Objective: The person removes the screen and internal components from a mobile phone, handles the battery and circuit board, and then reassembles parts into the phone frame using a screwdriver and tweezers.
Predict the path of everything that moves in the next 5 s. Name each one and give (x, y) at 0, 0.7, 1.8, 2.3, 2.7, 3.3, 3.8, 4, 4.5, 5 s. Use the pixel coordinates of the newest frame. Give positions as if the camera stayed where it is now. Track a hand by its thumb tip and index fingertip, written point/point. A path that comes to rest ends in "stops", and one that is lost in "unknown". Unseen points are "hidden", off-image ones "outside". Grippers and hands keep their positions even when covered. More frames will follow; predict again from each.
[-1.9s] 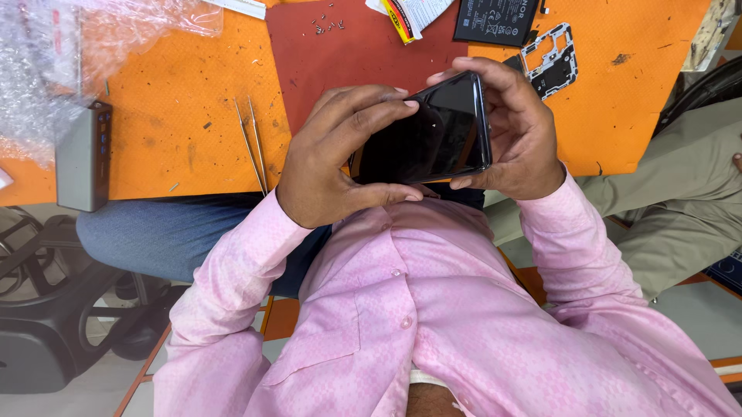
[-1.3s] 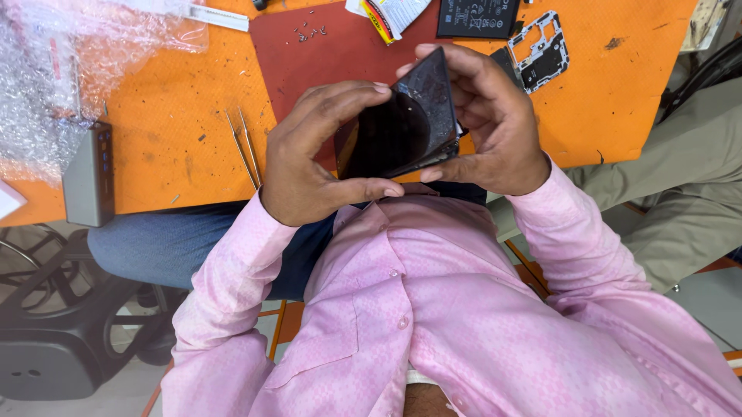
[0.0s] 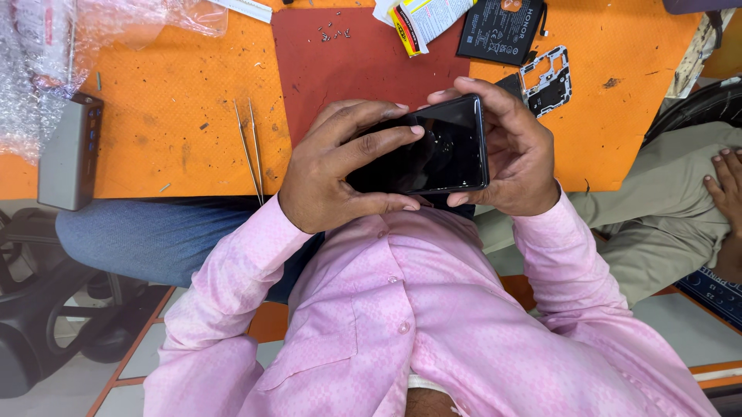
black smartphone with open back: (415, 148) (416, 149) (418, 156) (410, 167) (409, 170) (394, 194) (415, 121) (402, 131) (407, 169) (438, 235)
left hand: (413, 209)/(416, 128) (413, 212)/(419, 131) (413, 203)/(422, 137) (399, 176)/(445, 162) (396, 180)/(448, 165) (409, 226)/(439, 198) (345, 234)/(292, 169) (392, 184)/(368, 179) (394, 201)/(378, 197) (420, 254)/(397, 244)
right hand: (449, 205)/(464, 90) (449, 204)/(463, 96) (450, 213)/(457, 100) (495, 176)/(481, 118) (500, 177)/(483, 124) (448, 206)/(444, 177) (458, 188)/(460, 151) (445, 193)/(446, 156) (513, 170)/(476, 176) (519, 217)/(480, 166)

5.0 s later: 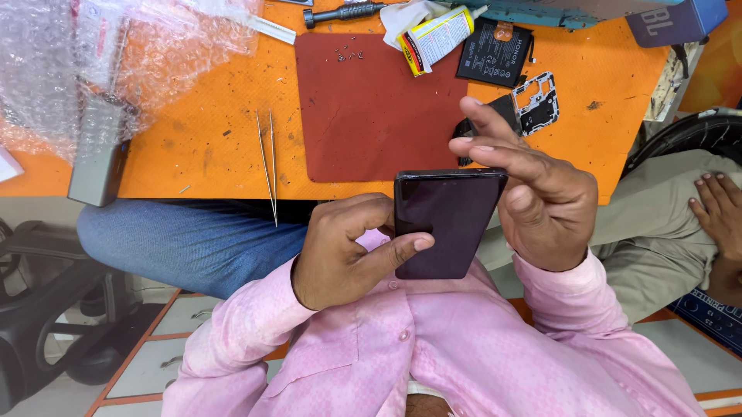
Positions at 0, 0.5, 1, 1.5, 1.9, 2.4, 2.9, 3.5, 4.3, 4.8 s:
black smartphone with open back: (444, 222) (448, 228) (448, 228) (450, 230) (450, 230) (450, 233) (452, 236) (442, 230) (396, 110) (421, 136)
left hand: (427, 242)/(405, 236) (432, 245)/(408, 243) (432, 242)/(406, 246) (435, 244)/(399, 250) (435, 244)/(400, 250) (435, 248)/(410, 250) (435, 248)/(405, 254) (409, 250)/(410, 227) (406, 162)/(401, 122) (406, 278)/(412, 258)
right hand: (517, 200)/(482, 160) (511, 185)/(485, 164) (511, 181)/(485, 163) (492, 189)/(483, 168) (490, 190)/(483, 169) (511, 184)/(488, 170) (512, 187)/(487, 166) (535, 146)/(445, 126) (450, 153)/(424, 157) (442, 163)/(427, 140)

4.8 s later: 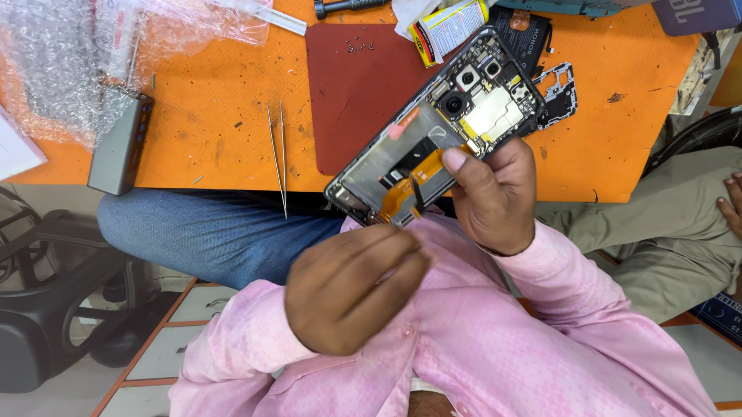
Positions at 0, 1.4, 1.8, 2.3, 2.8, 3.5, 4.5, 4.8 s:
black smartphone with open back: (435, 130) (436, 167) (434, 171) (431, 170) (430, 170) (428, 169) (430, 163) (427, 169)
left hand: (417, 272)/(423, 250) (407, 197)/(434, 178) (413, 196)/(435, 183) (414, 196)/(436, 176) (411, 192)/(439, 174) (409, 189)/(446, 177) (395, 215)/(372, 173) (396, 220)/(370, 175)
right hand: (455, 157)/(441, 134) (483, 181)/(443, 165) (481, 183)/(484, 221) (476, 180)/(454, 197) (474, 174)/(434, 173) (477, 175)/(445, 185) (421, 204)/(414, 169) (413, 200)/(404, 178)

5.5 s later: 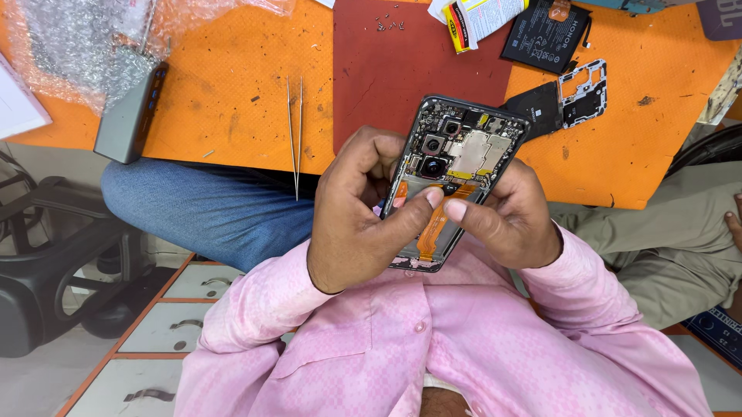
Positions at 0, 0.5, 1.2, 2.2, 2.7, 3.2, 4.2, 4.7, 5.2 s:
black smartphone with open back: (448, 182) (447, 173) (473, 124) (417, 131) (412, 132) (412, 131) (414, 136) (454, 164) (471, 166)
metal tweezers: (294, 134) (294, 134) (290, 109) (277, 148) (333, 200) (330, 191) (283, 125) (280, 77) (280, 77)
left hand: (435, 194)/(415, 167) (427, 185)/(408, 143) (293, 129)/(268, 107) (306, 112)/(297, 105) (358, 167)/(348, 145) (358, 157)/(345, 143) (285, 125)/(292, 105) (466, 93)/(494, 45) (559, 46)/(555, 27)
right hand: (453, 206)/(431, 177) (461, 182)/(442, 165) (484, 137)/(473, 112) (429, 138)/(417, 121) (425, 137)/(417, 120) (422, 140)/(411, 120) (429, 142)/(421, 125) (469, 160)/(461, 144) (485, 169)/(476, 152)

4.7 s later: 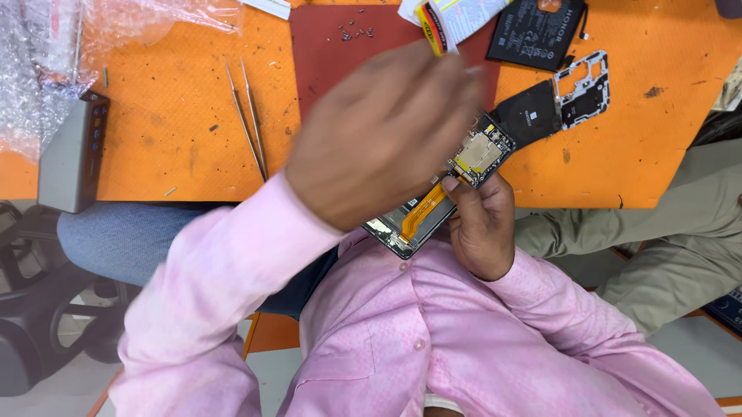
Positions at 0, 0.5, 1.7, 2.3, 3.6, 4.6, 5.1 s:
black smartphone with open back: (438, 185) (456, 183) (456, 149) (432, 152) (483, 147) (490, 145) (478, 150)
black Honor battery: (537, 30) hidden (302, 153) (398, 196) (279, 113) (320, 135) (339, 153)
left hand: (439, 129)/(464, 78) (542, 48)/(535, 27) (305, 186)/(308, 165) (388, 240)/(403, 212) (267, 124)/(249, 115) (291, 143)/(302, 112) (318, 197)/(310, 170)
right hand: (453, 180)/(444, 164) (472, 186)/(461, 168) (473, 157)/(468, 131) (434, 183)/(439, 164) (496, 161)/(497, 136) (503, 161)/(504, 134) (488, 164)/(486, 140)

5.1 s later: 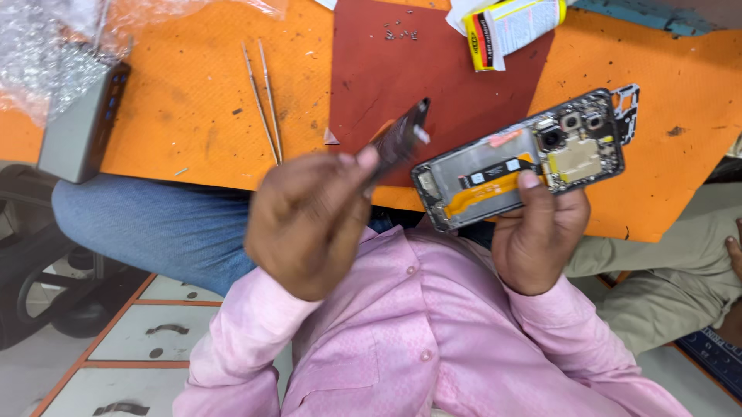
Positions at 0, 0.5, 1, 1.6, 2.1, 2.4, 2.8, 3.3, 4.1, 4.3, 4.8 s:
black smartphone with open back: (519, 160) (490, 162) (488, 164) (498, 162) (498, 162) (491, 181) (496, 202) (494, 207) (497, 217) (500, 226) (500, 225)
black Honor battery: (394, 145) (464, 196) (466, 189) (470, 179) (461, 184) (458, 215) (465, 232) (460, 228) hidden hidden hidden
left hand: (360, 188)/(363, 159) (438, 233)/(475, 219) (440, 229)/(476, 211) (465, 240)/(478, 195) (454, 236)/(471, 196) (439, 221)/(419, 167) (457, 237)/(426, 221) (456, 241)/(430, 218) (451, 244)/(430, 220) stops
right hand: (528, 175)/(530, 151) (493, 192)/(488, 178) (500, 190)/(490, 182) (509, 187)/(500, 174) (497, 205)/(494, 173) (490, 224)/(478, 191) (502, 244)/(488, 190) (501, 225)/(501, 197) (492, 229)/(497, 214) (491, 248)/(488, 214) (491, 234)/(492, 215)

